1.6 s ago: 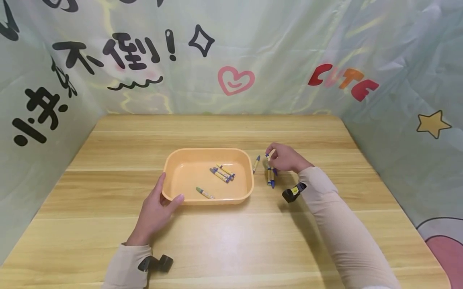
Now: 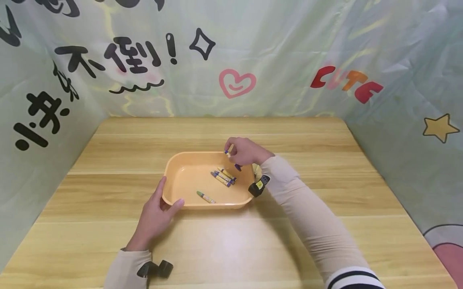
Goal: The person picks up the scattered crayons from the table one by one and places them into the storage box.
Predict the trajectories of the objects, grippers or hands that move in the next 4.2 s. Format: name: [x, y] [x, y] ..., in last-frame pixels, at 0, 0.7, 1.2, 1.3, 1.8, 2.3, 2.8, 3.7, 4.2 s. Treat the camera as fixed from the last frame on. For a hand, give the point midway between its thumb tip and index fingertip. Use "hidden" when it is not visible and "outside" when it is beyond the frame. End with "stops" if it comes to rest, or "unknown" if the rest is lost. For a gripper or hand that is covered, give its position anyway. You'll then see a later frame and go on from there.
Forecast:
blue crayon with yellow wrapper: [233, 161] [220, 178] [218, 184] stops
blue crayon with yellow wrapper: [275, 180] [275, 180] [275, 180] [275, 180] [275, 180] [275, 180] [275, 180] [275, 175] [268, 163]
right hand: [230, 156] [217, 168] [225, 163] [230, 159] [261, 158] [278, 171] [279, 177] [279, 172] [270, 160]

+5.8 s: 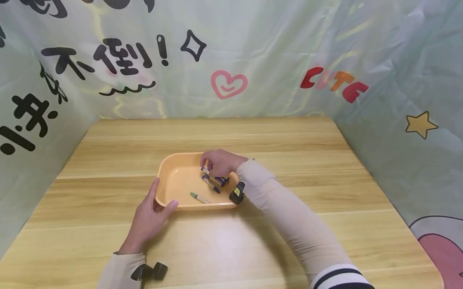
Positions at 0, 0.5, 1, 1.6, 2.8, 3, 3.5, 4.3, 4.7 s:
blue crayon with yellow wrapper: [210, 175] [207, 183] [204, 196] stops
blue crayon with pale end: [264, 178] [264, 178] [264, 178] [264, 178] [262, 169] [260, 165] [251, 157] [225, 161] [216, 165]
right hand: [210, 171] [209, 172] [222, 162] [252, 158] [265, 170] [262, 164] [253, 156] [225, 159] [217, 165]

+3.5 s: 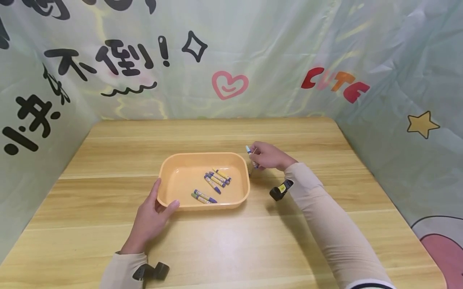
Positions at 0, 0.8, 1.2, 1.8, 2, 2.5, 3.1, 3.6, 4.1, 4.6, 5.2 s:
blue crayon with pale end: [252, 157] [226, 161] [217, 165] [212, 179] stops
blue crayon with yellow wrapper: [252, 169] hidden hidden hidden hidden hidden hidden [250, 167] [253, 161] [250, 150] [237, 150]
right hand: [254, 156] [226, 159] [218, 165] [212, 171] [215, 167] [231, 148] [252, 158] [256, 166] [257, 165] [249, 150] [237, 149]

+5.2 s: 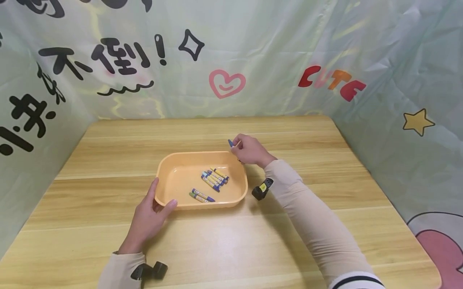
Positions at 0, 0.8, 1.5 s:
blue crayon with yellow wrapper: [235, 149] [212, 167] [203, 172]
right hand: [235, 148] [212, 167] [204, 173]

